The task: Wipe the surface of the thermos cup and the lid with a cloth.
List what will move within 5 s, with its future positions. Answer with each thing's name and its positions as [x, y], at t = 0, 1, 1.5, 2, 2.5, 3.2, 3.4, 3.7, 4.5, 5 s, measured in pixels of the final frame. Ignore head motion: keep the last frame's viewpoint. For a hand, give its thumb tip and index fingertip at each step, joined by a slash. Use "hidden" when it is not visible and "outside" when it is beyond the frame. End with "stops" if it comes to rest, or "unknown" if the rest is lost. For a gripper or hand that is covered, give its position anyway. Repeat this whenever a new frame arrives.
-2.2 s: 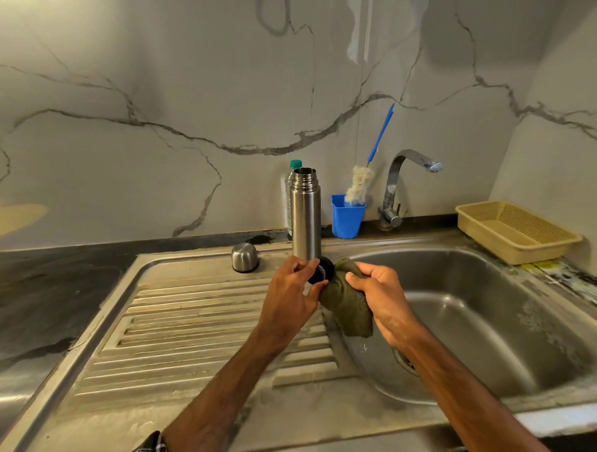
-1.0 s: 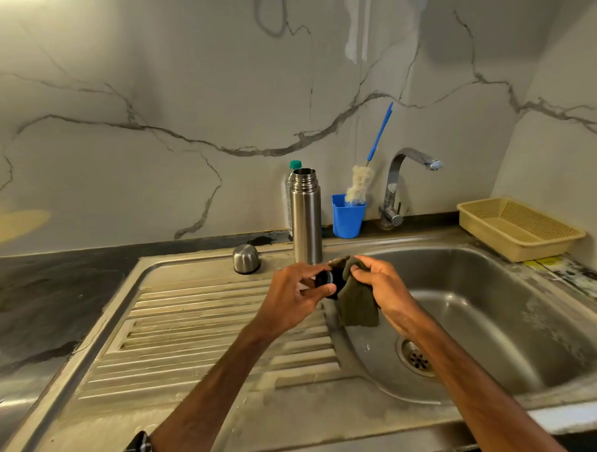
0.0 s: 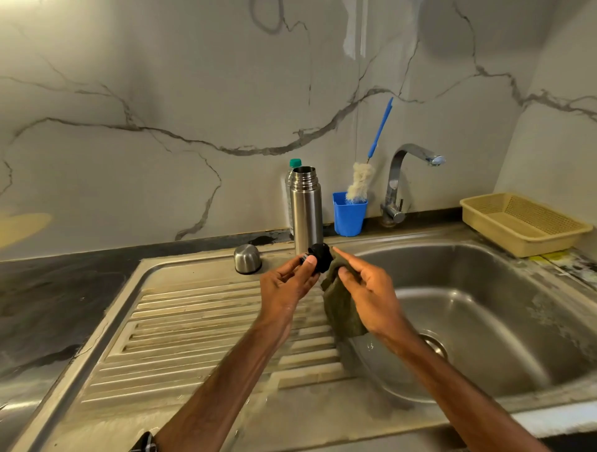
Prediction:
black thermos stopper: [318, 257] [322, 271] [329, 260] [289, 257] [278, 253] stops
steel cup-shaped thermos lid: [247, 259] [247, 259] [247, 259] [247, 259] hidden hidden hidden [255, 258] [333, 262] [314, 259]
olive green cloth: [341, 298] [344, 295] [348, 291] [341, 290] [331, 279] [335, 278] [335, 276] [342, 273] [356, 280] [351, 272]
left hand: [314, 262]/[312, 255] [334, 273]/[333, 257] [324, 267]/[321, 251] [299, 267]/[288, 261] [285, 252]/[279, 244] [285, 257]/[273, 244] [265, 268]/[253, 244] [265, 269]/[252, 244] [345, 271]/[329, 244] [318, 265]/[301, 259]
right hand: [341, 270]/[337, 248] [343, 267]/[327, 249] [352, 267]/[340, 260] [347, 267]/[336, 260] [342, 260]/[334, 255] [346, 259]/[339, 253] [346, 257]/[339, 253] [355, 253]/[347, 248] [364, 252]/[358, 246] [360, 248]/[353, 247]

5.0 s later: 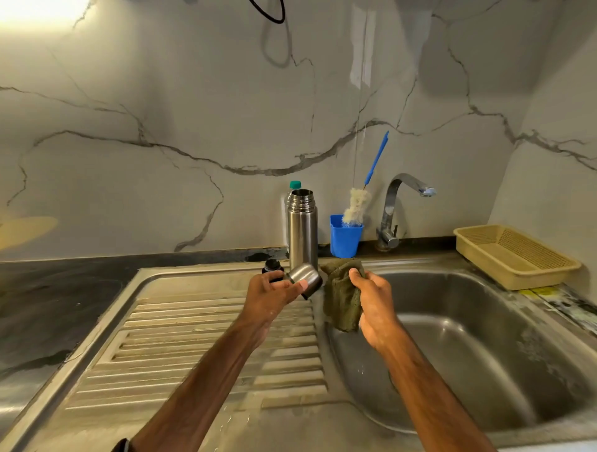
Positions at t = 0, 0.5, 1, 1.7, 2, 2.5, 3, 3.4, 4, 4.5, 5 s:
steel cup-shaped thermos lid: [306, 280] [301, 277] [312, 284] [306, 284] [306, 290] [312, 298] [308, 278] [305, 276] [301, 276] [306, 288] [299, 282]
olive green cloth: [341, 294] [323, 294] [334, 310] [324, 303] [323, 306] [327, 310] [328, 317] [322, 315] [322, 320] [320, 315] [316, 314]
left hand: [309, 285]/[294, 279] [294, 277]/[290, 273] [301, 285]/[303, 278] [297, 282]/[303, 280] [304, 284]/[309, 288] [307, 290]/[315, 291] [298, 281]/[305, 274] [297, 280]/[304, 273] [304, 286]/[300, 276] [296, 287]/[302, 288] [288, 287]/[294, 286]
right hand: [351, 271]/[345, 270] [319, 282]/[315, 259] [336, 287]/[329, 261] [329, 300]/[315, 270] [327, 301]/[304, 279] [326, 295]/[305, 279] [335, 288]/[326, 280] [330, 289]/[320, 284] [325, 292]/[317, 290] [323, 301]/[319, 272] [319, 301]/[321, 273]

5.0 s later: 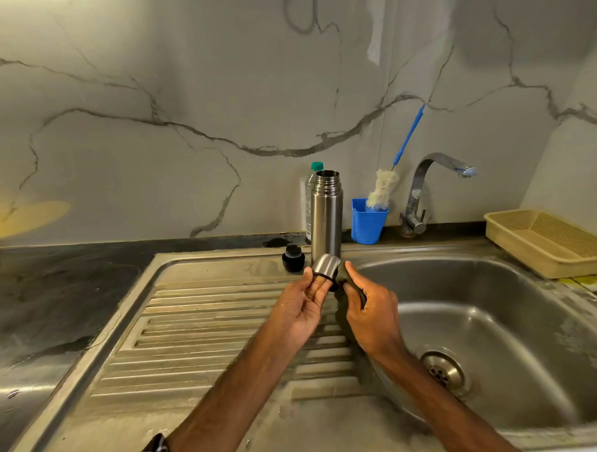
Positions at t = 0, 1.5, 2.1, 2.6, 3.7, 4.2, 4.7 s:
steel cup-shaped thermos lid: [326, 268] [345, 281] [334, 270] [340, 284] [327, 267] [336, 285] [304, 259]
olive green cloth: [346, 303] [370, 304] [354, 302] [361, 305] [352, 310] [354, 301] [350, 284]
left hand: [314, 274]/[319, 273] [333, 280]/[342, 281] [325, 271]/[334, 274] [337, 281]/[349, 279] [327, 282]/[332, 272] [341, 292]/[346, 296] [295, 262]/[301, 255]
right hand: [349, 289]/[350, 260] [370, 276]/[358, 263] [355, 277]/[354, 252] [352, 278]/[337, 262] [346, 283]/[343, 269] [350, 281]/[332, 268] [354, 258]/[347, 247]

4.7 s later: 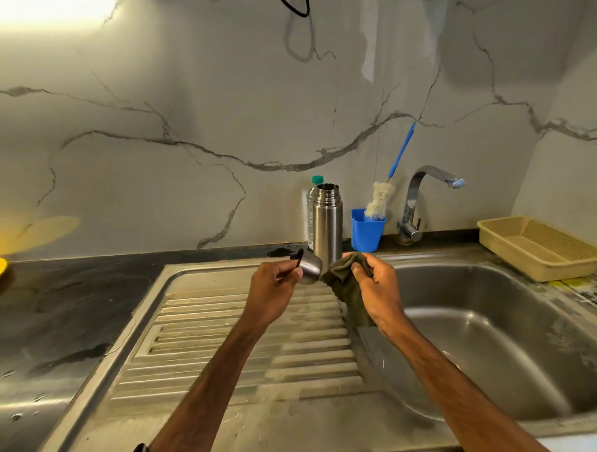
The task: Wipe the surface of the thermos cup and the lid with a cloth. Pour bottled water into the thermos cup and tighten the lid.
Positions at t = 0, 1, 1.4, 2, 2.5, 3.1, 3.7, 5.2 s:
steel cup-shaped thermos lid: [308, 267] [265, 267] stops
olive green cloth: [351, 288] [350, 275] [375, 277] [557, 210] [543, 241] [533, 248] stops
steel thermos body: [327, 229] [327, 229] [327, 229] [327, 229] [327, 229] [327, 229] [327, 229] [221, 278]
left hand: [299, 269]/[304, 263] [264, 280]/[267, 262] [306, 279]/[311, 274] [497, 259]/[490, 237] [525, 284]/[525, 262] [514, 293]/[516, 270] [320, 282]/[326, 277] [215, 312]/[207, 289]
right hand: [354, 265]/[347, 254] [354, 256]/[352, 245] [381, 256]/[386, 246] [569, 188]/[579, 183] [554, 225]/[541, 225] [540, 243]/[529, 226] [340, 246]/[353, 230] [194, 289]/[224, 256]

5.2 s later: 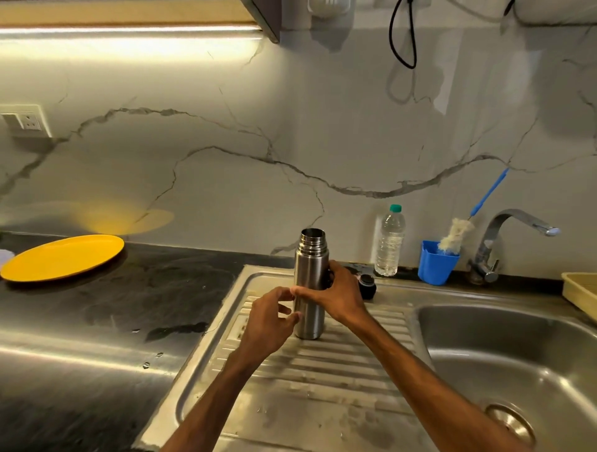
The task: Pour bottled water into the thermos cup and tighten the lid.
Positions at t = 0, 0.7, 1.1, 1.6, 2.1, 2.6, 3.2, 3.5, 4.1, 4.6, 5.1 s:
black thermos stopper: [367, 286] [367, 286] [371, 289] [388, 320] [387, 322] [387, 322] [387, 322] [387, 322] [387, 322] [387, 322] hidden
steel cup-shaped thermos lid: [335, 283] [335, 283] [335, 283] [343, 295] [353, 309] [366, 327] [357, 334] stops
clear plastic water bottle: [390, 242] [390, 242] [390, 242] [390, 242] [390, 242] [390, 242] [390, 242] [389, 242] [429, 256] [457, 293] [425, 310]
green bottle cap: [396, 208] [396, 208] [396, 208] [396, 208] [396, 208] [396, 208] [396, 208] [394, 208] [440, 212] [473, 226] [439, 244]
left hand: [301, 314]/[296, 292] [355, 325]/[358, 324] [358, 307]/[356, 294] [353, 286]/[344, 271] [361, 293]/[359, 282] [367, 338]/[360, 314] [379, 280]/[379, 269] [384, 272]/[384, 262] [435, 237]/[415, 214] [475, 229]/[477, 225] [458, 241]/[441, 241]
right hand: [292, 290]/[314, 266] [370, 281]/[379, 272] [357, 292]/[365, 285] [371, 327]/[382, 314] [400, 294]/[398, 312] [408, 296]/[403, 314] [391, 243]/[410, 235] [377, 237]/[401, 230] [418, 247]/[436, 236] [446, 287]/[456, 263] [406, 298]/[427, 279]

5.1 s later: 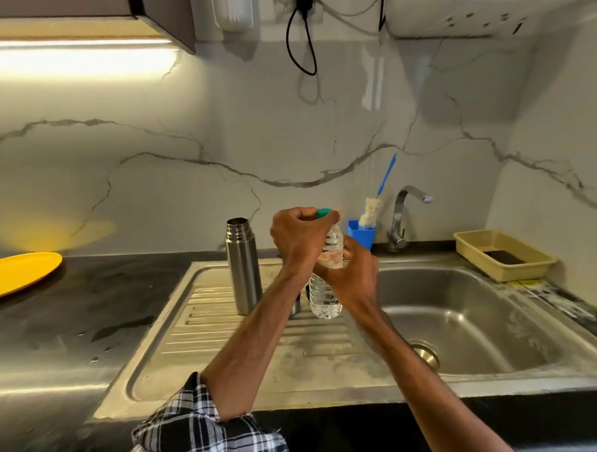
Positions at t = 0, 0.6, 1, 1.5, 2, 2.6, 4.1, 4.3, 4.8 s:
steel thermos body: [243, 267] [243, 267] [243, 267] [243, 267] [243, 267] [246, 267] [259, 278] stops
clear plastic water bottle: [326, 268] [314, 283] [314, 289] [319, 297] [320, 296] [320, 297] [317, 223] [318, 222] [318, 217]
green bottle cap: [324, 214] [311, 232] [304, 234] [281, 324] [278, 340] stops
left hand: [339, 211]/[326, 212] [318, 230]/[320, 227] [316, 234]/[298, 232] [296, 331]/[283, 318] [286, 328]/[273, 314] [263, 263]/[237, 243] [274, 277]/[259, 244] stops
right hand: [308, 260]/[324, 244] [299, 275]/[315, 258] [297, 284]/[317, 262] [303, 290]/[321, 273] [305, 290]/[322, 274] [303, 294]/[317, 270] [304, 233]/[283, 199] [303, 230]/[283, 197] [303, 227]/[283, 192]

